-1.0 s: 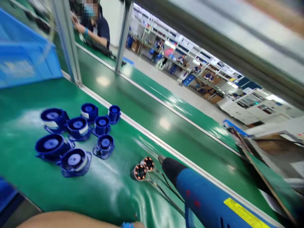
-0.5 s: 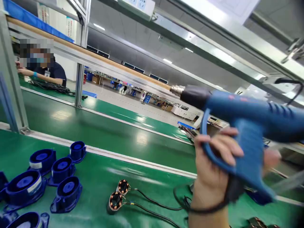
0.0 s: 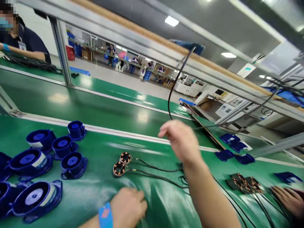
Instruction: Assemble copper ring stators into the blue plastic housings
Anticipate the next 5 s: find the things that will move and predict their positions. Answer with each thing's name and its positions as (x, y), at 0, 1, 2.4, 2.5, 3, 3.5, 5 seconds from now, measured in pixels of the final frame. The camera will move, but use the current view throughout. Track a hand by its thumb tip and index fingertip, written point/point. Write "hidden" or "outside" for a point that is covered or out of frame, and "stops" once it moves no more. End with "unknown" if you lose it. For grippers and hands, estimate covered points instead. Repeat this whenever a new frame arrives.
copper ring stator with cable: (125, 158) (125, 158) (125, 160) (124, 160) (137, 150) (134, 156) (142, 148)
copper ring stator with cable: (119, 168) (119, 168) (119, 168) (119, 168) (119, 168) (119, 168) (121, 177)
blue plastic housing: (74, 165) (74, 165) (88, 160) (100, 157) (122, 154) (130, 162) (139, 152)
blue plastic housing: (64, 146) (64, 146) (64, 146) (64, 146) (64, 146) (64, 146) (96, 171)
left hand: (142, 204)/(137, 205) (127, 169)/(129, 164) (92, 160)/(92, 146) (103, 160)/(104, 144) (116, 156)/(120, 140) (124, 161)/(129, 144) (91, 179)/(107, 157)
right hand: (171, 126)/(165, 126) (143, 158)/(140, 157) (126, 171)/(128, 154) (123, 170)/(125, 151) (133, 159)/(135, 144) (133, 166)/(136, 142) (119, 190)/(118, 169)

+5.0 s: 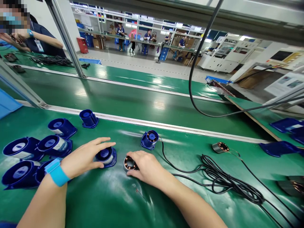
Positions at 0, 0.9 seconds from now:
copper ring stator with cable: (130, 163) (145, 159)
blue plastic housing: (106, 156) (140, 164)
left hand: (102, 163)/(116, 144) (135, 162)/(138, 156)
right hand: (128, 175)/(127, 156) (142, 176)/(142, 152)

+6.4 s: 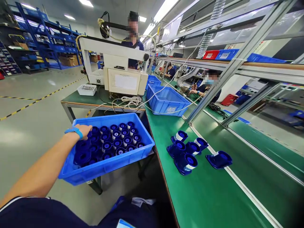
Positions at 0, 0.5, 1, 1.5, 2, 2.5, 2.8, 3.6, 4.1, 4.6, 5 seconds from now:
blue plastic housing: (219, 159) (219, 159) (219, 159) (219, 159) (219, 159) (219, 159) (219, 159) (222, 157) (225, 157) stops
blue plastic housing: (200, 144) (200, 144) (200, 144) (200, 144) (200, 144) (200, 144) (200, 144) (200, 144) (202, 141) (204, 145) (213, 143)
blue plastic housing: hidden hidden (156, 145) (221, 198) (223, 188) (223, 179) (226, 174) stops
blue plastic housing: hidden hidden (157, 126) (237, 199) (250, 210) (241, 188) (244, 179) stops
left hand: (91, 136)/(89, 131) (94, 138)/(94, 128) (141, 130)/(151, 111) (206, 203)/(213, 186) (211, 198)/(222, 180) (219, 185)/(221, 171) (204, 162)/(203, 145) (192, 163)/(205, 157) (201, 138)/(213, 139) (218, 149)/(207, 138) (196, 149)/(203, 142)

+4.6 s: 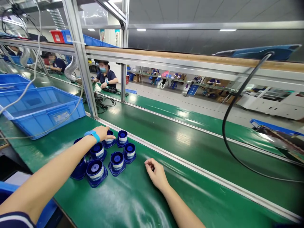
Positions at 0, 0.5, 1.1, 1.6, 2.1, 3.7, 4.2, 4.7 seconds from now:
blue plastic housing: (98, 152) (96, 152) (111, 144) stops
blue plastic housing: hidden hidden (87, 145) (98, 139) stops
blue plastic housing: (80, 168) (80, 168) (80, 168) (80, 168) (95, 151) (101, 148) stops
left hand: (116, 136)/(109, 130) (97, 154)/(103, 140) (87, 144)/(89, 137) (90, 152)/(78, 148) (89, 153)/(100, 144) unknown

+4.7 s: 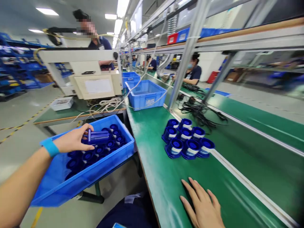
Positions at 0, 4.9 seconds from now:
blue plastic housing: (96, 137) (160, 134)
left hand: (93, 147)/(91, 132) (179, 115)/(182, 103)
right hand: (183, 197)/(182, 181) (215, 185)/(218, 172)

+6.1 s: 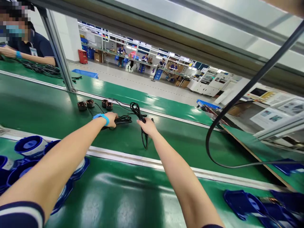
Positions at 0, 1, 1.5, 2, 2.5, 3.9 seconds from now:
bundle of black cables with stators: (131, 117) (124, 128) (144, 90) (193, 107) hidden outside
left hand: (117, 126)/(117, 120) outside outside outside (133, 173)/(130, 158) (84, 197)/(96, 171)
right hand: (137, 120)/(140, 122) (124, 138)/(126, 132) (141, 90)/(144, 90) (196, 112)/(201, 114) unknown

